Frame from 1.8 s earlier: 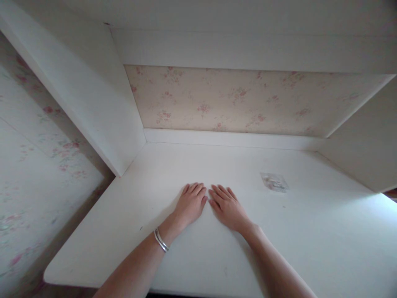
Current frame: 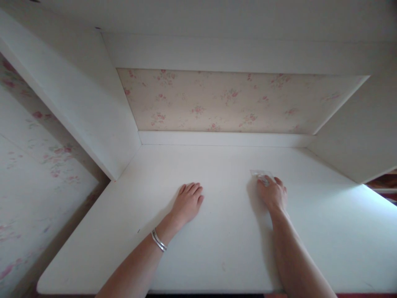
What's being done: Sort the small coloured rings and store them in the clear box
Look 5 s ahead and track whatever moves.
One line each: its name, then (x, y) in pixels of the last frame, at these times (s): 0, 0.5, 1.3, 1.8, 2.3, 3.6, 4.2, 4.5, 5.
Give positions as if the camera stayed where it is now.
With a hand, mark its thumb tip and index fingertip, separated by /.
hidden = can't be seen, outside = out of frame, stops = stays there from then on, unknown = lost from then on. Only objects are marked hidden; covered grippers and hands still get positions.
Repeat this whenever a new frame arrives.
clear plastic box base: (236, 185) (199, 192) (200, 193) (198, 188) (197, 186) (176, 158) (177, 158) (195, 174) (195, 181)
clear plastic box lid: (236, 181) (200, 188) (201, 188) (216, 183) (194, 164) (201, 160) (201, 163) (210, 169) (200, 176)
bunch of small coloured rings: (221, 185) (199, 188) (202, 190) (201, 190) (200, 190) (172, 161) stops
left hand: (203, 196)/(205, 189) (207, 202)/(196, 175) (210, 202)/(202, 179) (207, 200)/(198, 177) (209, 198)/(198, 177) (164, 164)/(173, 151) (178, 164)/(165, 148) (200, 184)/(185, 164) (201, 194)/(190, 171)

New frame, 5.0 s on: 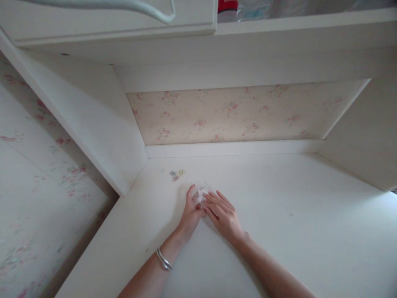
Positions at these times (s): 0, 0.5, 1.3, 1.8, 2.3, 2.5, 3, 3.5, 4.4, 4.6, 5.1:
clear plastic box base: (200, 198) (203, 200) (209, 205) (209, 203) (210, 204) (211, 206) (215, 202) (211, 198) (215, 203) (212, 209) (212, 212)
clear plastic box lid: (205, 192) (206, 195) (209, 198) (209, 200) (210, 201) (211, 202) (215, 198) (211, 195) (215, 200) (211, 206) (212, 209)
left hand: (208, 210)/(196, 186) (203, 197)/(200, 188) (203, 195)/(200, 186) (201, 195)/(202, 188) (201, 195)/(205, 191) (202, 196)/(206, 191) (207, 198)/(206, 191) (205, 197)/(208, 204) (209, 202)/(211, 210) (204, 197)/(210, 209) (205, 197)/(208, 209)
right hand: (208, 210)/(202, 205) (205, 213)/(202, 211) (215, 197)/(214, 189) (216, 197)/(214, 189) (217, 195)/(214, 190) (218, 194)/(214, 192) (223, 190)/(219, 191) (220, 192)/(217, 186) (221, 191)/(216, 194) (216, 196)/(211, 198) (214, 198)/(209, 202)

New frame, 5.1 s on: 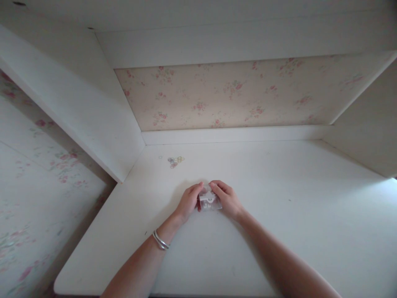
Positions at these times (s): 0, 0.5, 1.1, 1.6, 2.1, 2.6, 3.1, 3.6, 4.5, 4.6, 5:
clear plastic box base: (210, 199) (210, 187) (210, 185) (274, 166) (287, 171) (300, 176) stops
clear plastic box lid: (210, 195) (210, 183) (209, 182) (274, 164) (287, 168) (300, 173) stops
left hand: (203, 183)/(207, 194) (202, 183)/(206, 191) (207, 185)/(205, 196) (205, 187)/(209, 196) (206, 188)/(211, 196) (208, 189)/(211, 197) stops
right hand: (212, 184)/(208, 188) (215, 180)/(211, 176) (217, 179)/(212, 174) (281, 164)/(274, 166) unknown

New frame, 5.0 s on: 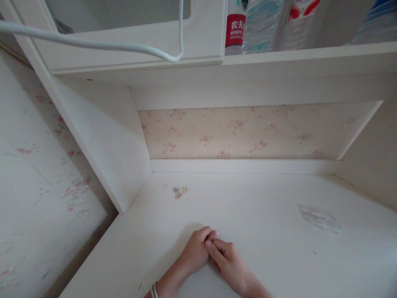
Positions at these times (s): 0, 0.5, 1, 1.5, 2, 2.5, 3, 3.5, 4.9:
left hand: (217, 232)/(211, 244) (217, 233)/(211, 246) (217, 233)/(212, 245) (217, 232)/(211, 245) (217, 232)/(211, 245) (203, 212)/(203, 220) (184, 186)/(176, 181) (189, 190)/(187, 188) (211, 207)/(214, 210)
right hand: (207, 241)/(215, 261) (206, 242)/(214, 261) (206, 242)/(214, 260) (205, 243)/(215, 259) (206, 243)/(214, 260) (204, 246)/(215, 262) (201, 248)/(213, 262) (203, 250)/(212, 269) (210, 249)/(217, 268)

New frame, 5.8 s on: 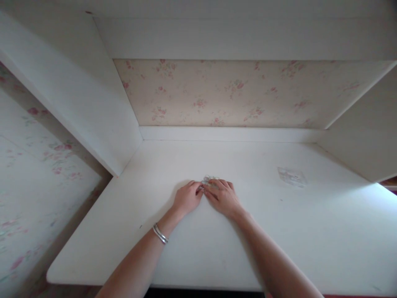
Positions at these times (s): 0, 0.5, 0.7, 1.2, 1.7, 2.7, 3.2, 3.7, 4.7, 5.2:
small brownish ring: hidden hidden hidden hidden (203, 185) (206, 204) stops
left hand: (202, 190)/(204, 187) (202, 188)/(205, 188) (202, 187)/(205, 187) (202, 187)/(205, 186) (202, 187)/(204, 187) (207, 207)/(206, 206) (204, 200)/(206, 202) (200, 193)/(205, 191) (201, 193)/(206, 191) (202, 196)/(203, 198)
right hand: (208, 192)/(202, 186) (213, 189)/(207, 183) (215, 186)/(210, 181) (215, 186)/(211, 181) (208, 194)/(204, 189) (211, 191)/(209, 189) (212, 192)/(211, 194) (209, 204)/(206, 205) (205, 211)/(202, 211) (220, 192)/(218, 193)

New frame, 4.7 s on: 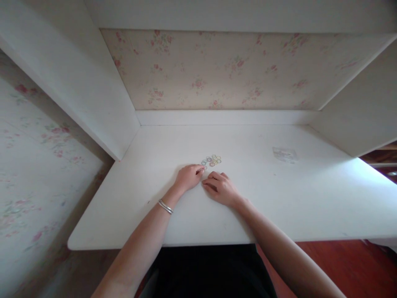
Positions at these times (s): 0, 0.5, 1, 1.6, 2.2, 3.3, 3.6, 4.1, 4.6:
small orange ring: (212, 164) (212, 164) (212, 164) (212, 164) (212, 164) (215, 165) (216, 164) (205, 180) (203, 180)
left hand: (202, 171)/(206, 169) (203, 173)/(204, 175) (204, 173)/(204, 175) (205, 179)/(205, 181) (205, 182)/(205, 183) (205, 183)/(207, 184) (206, 183)/(206, 182) (201, 172)/(203, 172) (202, 173)/(203, 172)
right hand: (207, 185)/(204, 185) (221, 168)/(218, 169) (222, 167)/(219, 168) (220, 169)/(218, 170) (225, 165)/(222, 167) (217, 167)/(213, 168) (218, 167)/(214, 166) (209, 183)/(204, 182) (209, 184)/(203, 182)

